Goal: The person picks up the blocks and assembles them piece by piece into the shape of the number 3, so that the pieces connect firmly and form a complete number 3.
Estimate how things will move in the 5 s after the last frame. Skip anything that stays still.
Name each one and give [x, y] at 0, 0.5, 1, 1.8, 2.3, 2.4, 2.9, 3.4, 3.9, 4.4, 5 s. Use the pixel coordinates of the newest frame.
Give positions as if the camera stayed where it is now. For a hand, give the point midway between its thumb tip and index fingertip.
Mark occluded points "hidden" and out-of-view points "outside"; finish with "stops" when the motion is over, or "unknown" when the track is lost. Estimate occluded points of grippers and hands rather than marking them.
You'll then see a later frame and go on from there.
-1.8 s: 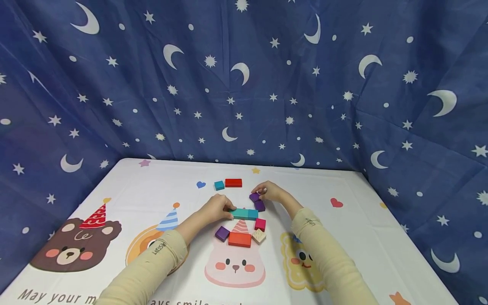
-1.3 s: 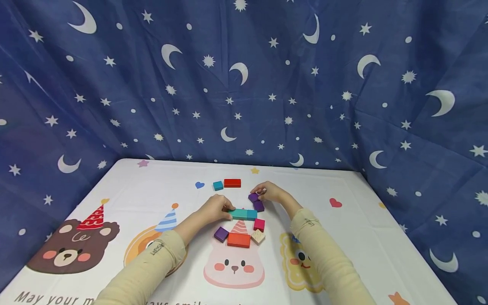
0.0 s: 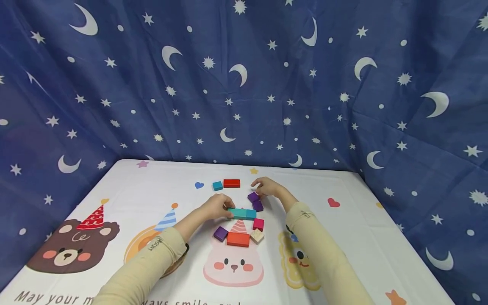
small teal cube block: [217, 186] [217, 186] [217, 186] [219, 185] [217, 184] [217, 184] [218, 186] [214, 187] [209, 192] stops
red rectangular block: [232, 183] [232, 183] [232, 183] [234, 184] [240, 179] [240, 178] [241, 179] [240, 184] [237, 189] stops
left hand: [234, 212] [226, 192] [218, 182] [214, 187] [217, 185] [218, 185] [221, 188] [218, 188] [214, 194] stops
right hand: [252, 189] [243, 178] [233, 180] [237, 186] [242, 180] [243, 178] [244, 180] [243, 184] [239, 190] stops

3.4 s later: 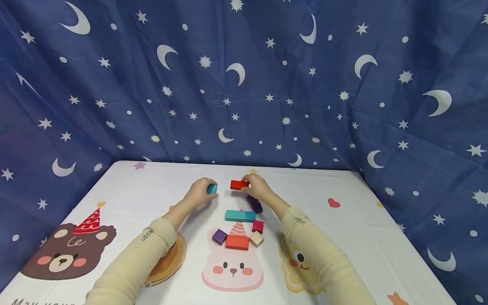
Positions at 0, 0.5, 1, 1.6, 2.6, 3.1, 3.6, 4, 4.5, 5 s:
small teal cube block: [212, 189] [207, 194] [207, 194] [208, 195] [217, 195] [221, 194] [224, 196] stops
red rectangular block: [239, 185] [235, 190] [235, 193] stops
left hand: [216, 190] [213, 195] [209, 196] [211, 196] [216, 195] [221, 195] [224, 198] stops
right hand: [241, 185] [238, 191] [238, 193] stops

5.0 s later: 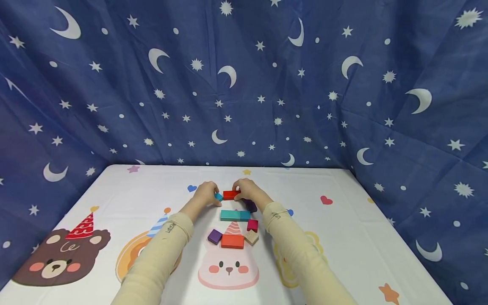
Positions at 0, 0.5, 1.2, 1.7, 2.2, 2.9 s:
left hand: [219, 199] [220, 198] [219, 198] [219, 197] [220, 193] [215, 188]
right hand: [233, 195] [233, 195] [232, 196] [233, 195] [234, 192] [242, 187]

